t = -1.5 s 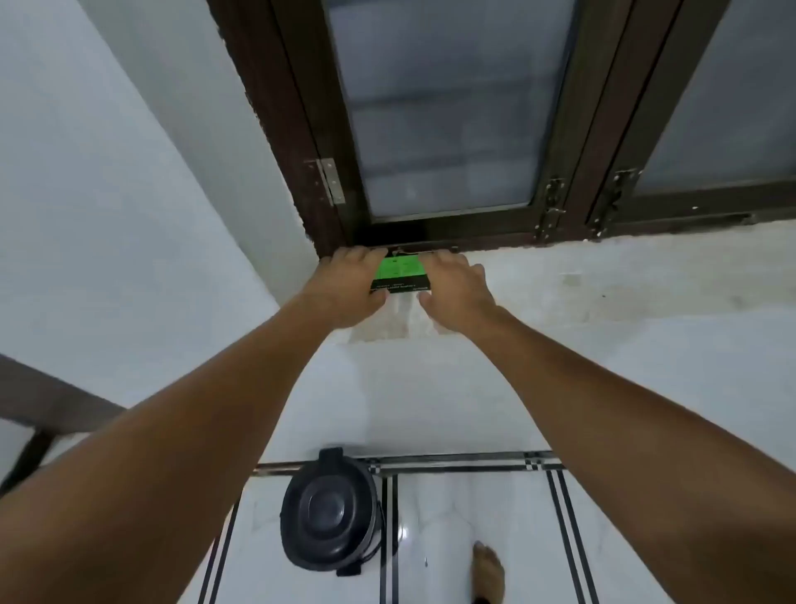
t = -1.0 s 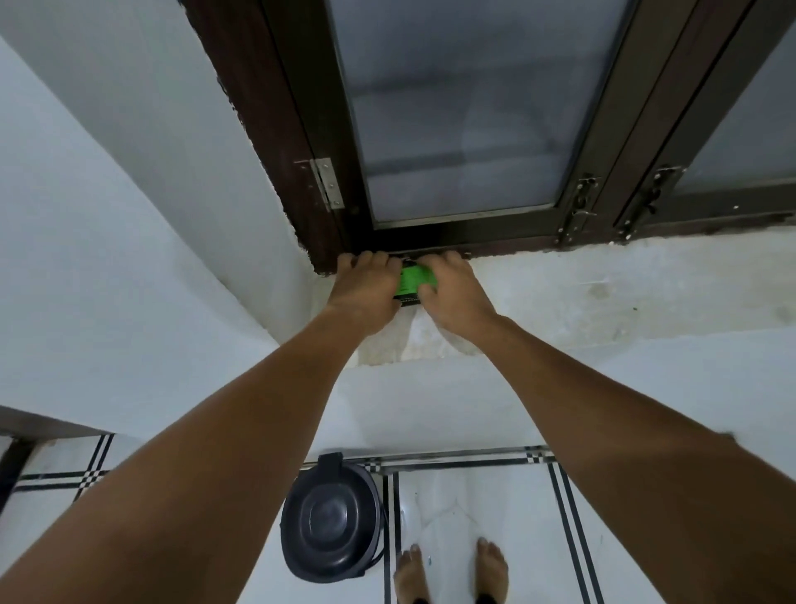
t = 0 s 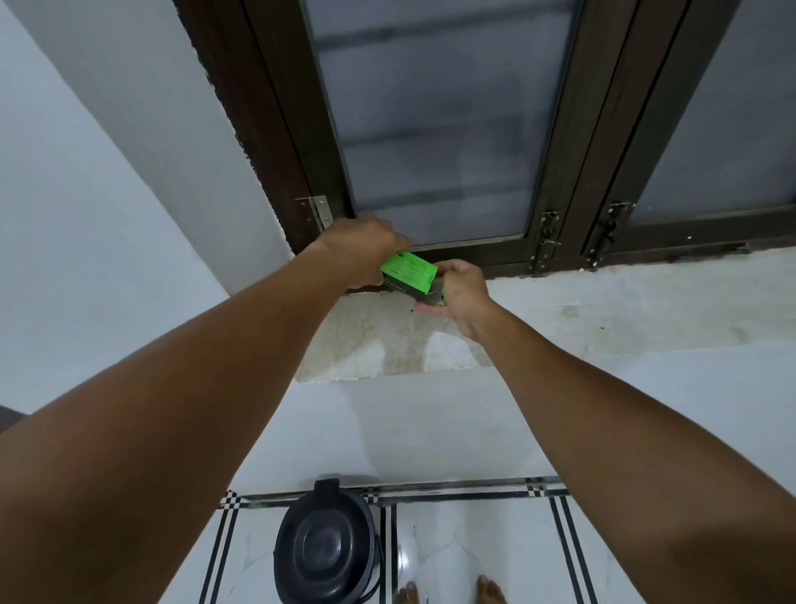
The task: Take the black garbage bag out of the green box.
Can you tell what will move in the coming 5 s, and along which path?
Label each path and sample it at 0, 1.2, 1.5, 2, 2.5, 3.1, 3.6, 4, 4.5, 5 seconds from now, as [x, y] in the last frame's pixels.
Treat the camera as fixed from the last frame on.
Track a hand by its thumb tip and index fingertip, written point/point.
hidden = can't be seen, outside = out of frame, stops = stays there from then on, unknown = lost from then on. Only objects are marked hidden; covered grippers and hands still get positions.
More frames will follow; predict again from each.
green and black cardboard box: [402, 270] [379, 283] [388, 292] [360, 334] stops
roll of black garbage bags: hidden [461, 273] [445, 275] [389, 268] [367, 263] [354, 265] [360, 272] [359, 271] [361, 274] [363, 283]
black garbage bag: hidden hidden hidden hidden [414, 260] [401, 263] [409, 283] [411, 270] [419, 284] [416, 270]
left hand: [380, 273]/[407, 243] [366, 299]/[367, 266] [384, 318]/[385, 277] [406, 251]/[402, 258] [395, 265]/[391, 259] [383, 249]/[388, 259] [385, 249]/[387, 260] [382, 247]/[384, 255] stops
right hand: [446, 278]/[430, 275] [489, 254]/[487, 292] [471, 249]/[463, 290] [409, 239]/[396, 258] [429, 239]/[421, 240] [413, 246]/[404, 254] [387, 231]/[404, 255] [416, 255]/[416, 250] [391, 254]/[411, 264] [440, 248]/[430, 230]

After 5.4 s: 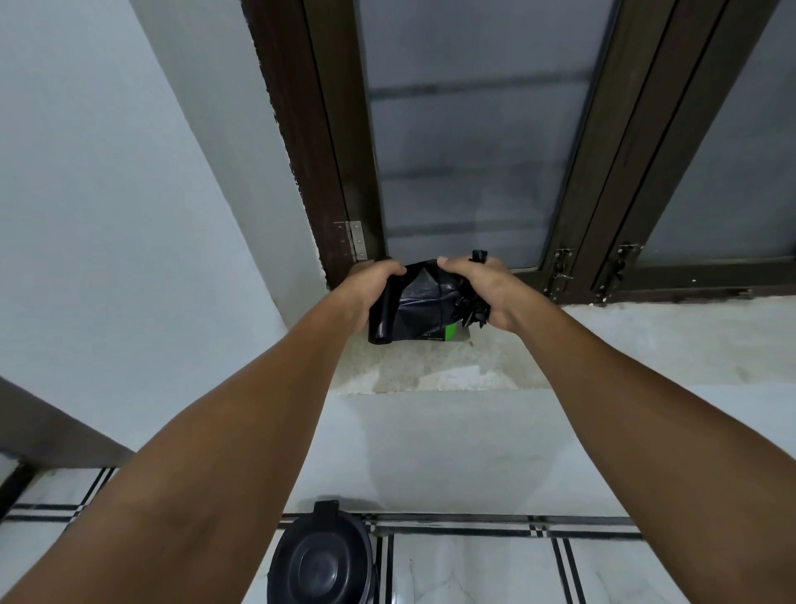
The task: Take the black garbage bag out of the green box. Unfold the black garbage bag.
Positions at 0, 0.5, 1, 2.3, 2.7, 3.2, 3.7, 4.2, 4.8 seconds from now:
roll of black garbage bags: [383, 305] [392, 302] [388, 303] [407, 301] [398, 288] [401, 285] [370, 286] [408, 299] [442, 291]
black garbage bag: [438, 299] [445, 295] [442, 302] [444, 300] [452, 298] [458, 302] [497, 299] [495, 336] [507, 338]
left hand: [406, 272]/[403, 276] [413, 284]/[412, 277] [409, 281]/[402, 262] [429, 256]/[425, 279] [401, 238]/[391, 265] [412, 233]/[398, 256] [381, 244]/[365, 265] [413, 258]/[415, 280] [423, 274]/[416, 278]
right hand: [433, 263]/[439, 273] [449, 283]/[448, 276] [443, 258]/[446, 271] [441, 274]/[432, 278] [458, 270]/[452, 281] [434, 294]/[443, 290] [480, 283]/[486, 282] [479, 324]/[489, 313] [467, 269]/[470, 274]

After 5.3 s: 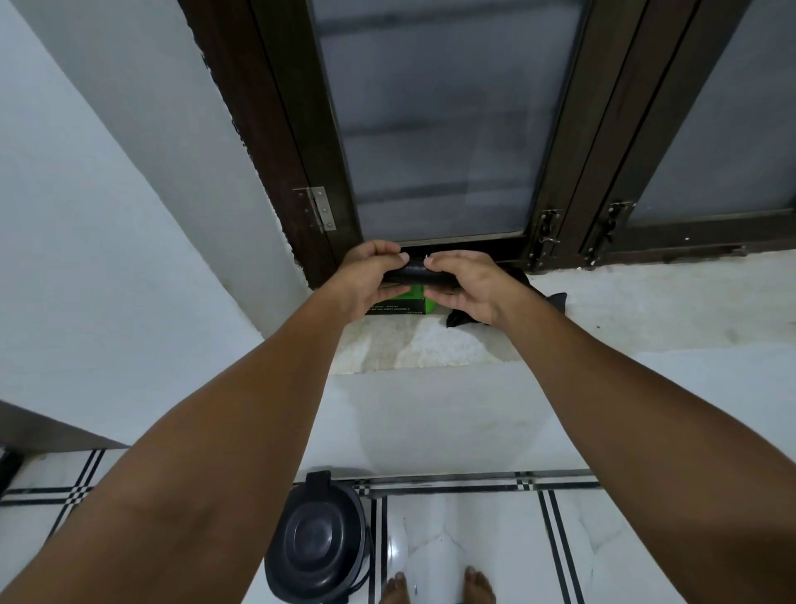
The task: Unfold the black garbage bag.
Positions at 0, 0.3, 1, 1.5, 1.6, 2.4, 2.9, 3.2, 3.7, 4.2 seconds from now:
green and black cardboard box: [400, 301] [396, 294] [370, 291] [368, 288] [364, 278] [369, 269] [394, 261] [394, 259] [390, 255] [392, 249]
roll of black garbage bags: [417, 271] [441, 275] [442, 275] [441, 275] [442, 279] [440, 266] [447, 246] [440, 246] hidden hidden
left hand: [409, 259]/[404, 253] [380, 301]/[390, 273] [359, 307]/[370, 274] [350, 298]/[363, 263] [347, 293]/[359, 256] [360, 292]/[362, 249] [378, 285]/[374, 250] [384, 287]/[375, 255] [383, 284]/[370, 254] [381, 281]/[369, 247]
right hand: [423, 265]/[426, 263] [454, 265]/[465, 262] [452, 257]/[462, 258] [448, 250]/[458, 251] [448, 251]/[459, 253] [458, 242]/[464, 245] [435, 232]/[457, 233] [446, 241]/[440, 241] [437, 245]/[452, 225] [441, 234]/[442, 235]

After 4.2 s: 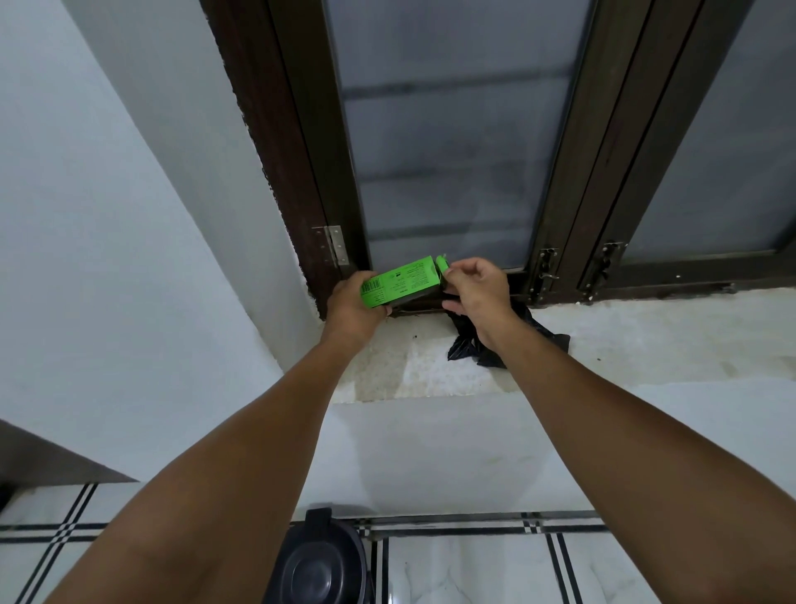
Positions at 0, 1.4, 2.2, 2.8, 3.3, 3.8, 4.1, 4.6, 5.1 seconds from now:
green and black cardboard box: [402, 283] [407, 327] [394, 331] stops
black garbage bag: [491, 340] [491, 340] [507, 361] [400, 574] outside outside outside outside [148, 574]
left hand: [390, 313]/[379, 280] [413, 315]/[407, 306] [495, 363]/[496, 372] [331, 577]/[345, 591] outside outside/[36, 603] [49, 568]/[50, 559] [115, 556]/outside [149, 539]/[159, 546]
right hand: [447, 270]/[448, 270] [483, 326]/[497, 294] [523, 384]/[520, 388] [455, 587]/outside outside [133, 602]/outside outside [201, 535]/[197, 565] [171, 538]/[169, 555]

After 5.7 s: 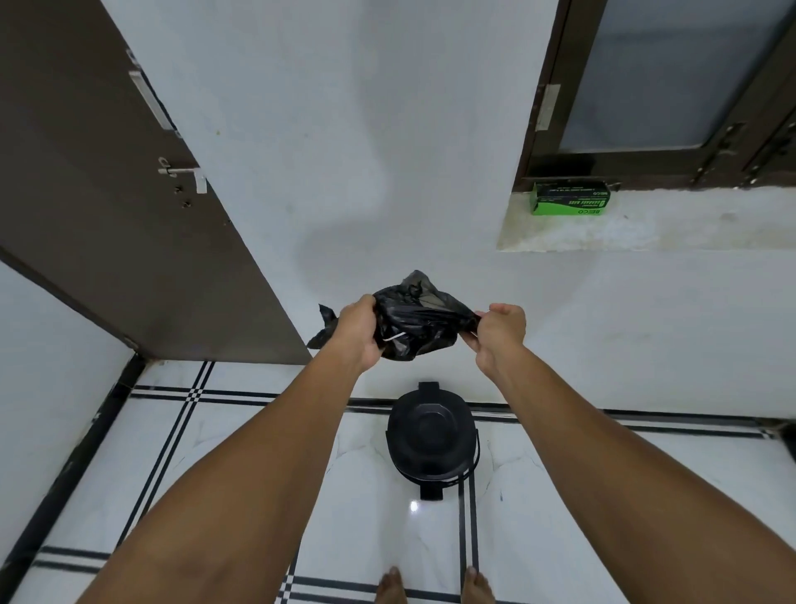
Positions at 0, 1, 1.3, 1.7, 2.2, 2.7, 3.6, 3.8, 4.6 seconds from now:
black garbage bag: [413, 319] [420, 349] [418, 341] [430, 351] [405, 359] [423, 375] [436, 385] [430, 370] [423, 405]
left hand: [377, 309]/[393, 305] [422, 308]/[401, 301] [386, 337]/[388, 309] [363, 347]/[382, 350] [356, 331]/[358, 351] [416, 341]/[422, 333] [364, 344]/[368, 346] [349, 351]/[348, 332] [378, 406]/[376, 370]
right hand: [482, 328]/[489, 309] [444, 321]/[449, 328] [464, 318]/[463, 321] [511, 315]/[514, 314] [486, 347]/[462, 350] [442, 349]/[476, 344] [472, 311]/[489, 336] [481, 362]/[504, 338] [453, 391]/[466, 396]

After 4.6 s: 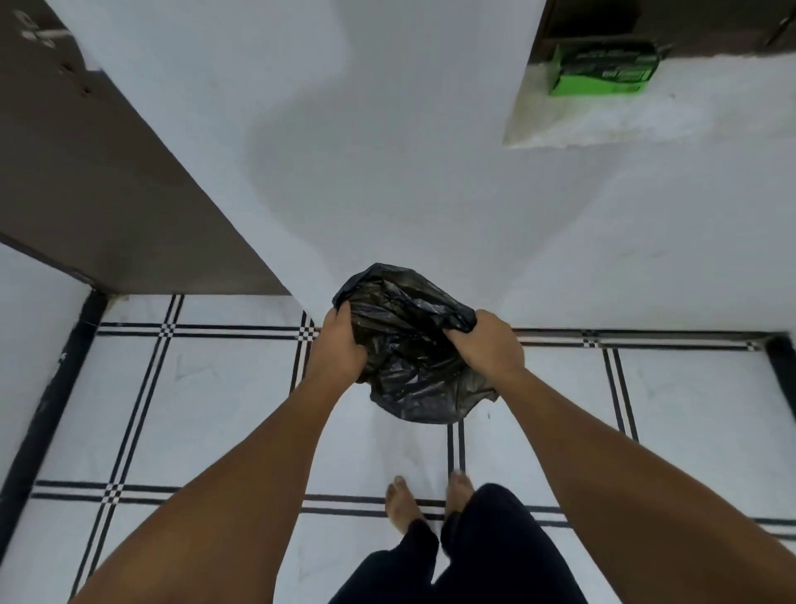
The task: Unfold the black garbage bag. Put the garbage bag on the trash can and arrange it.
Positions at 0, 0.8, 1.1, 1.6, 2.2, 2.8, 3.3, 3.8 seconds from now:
black garbage bag: [410, 342] [413, 404] [418, 394] [418, 388] [415, 369] [413, 371] [419, 397] [417, 372]
left hand: [357, 345]/[354, 304] [398, 396]/[401, 383] [399, 396]/[395, 374] [378, 398]/[372, 371] [382, 373]/[362, 350] [391, 399]/[365, 373] [376, 418]/[359, 388] [367, 370]/[365, 361]
right hand: [445, 326]/[461, 331] [427, 378]/[430, 382] [433, 373]/[438, 370] [472, 388]/[474, 367] [468, 364]/[464, 358] [469, 377]/[466, 373] [484, 397]/[481, 403] [469, 366]/[472, 364]

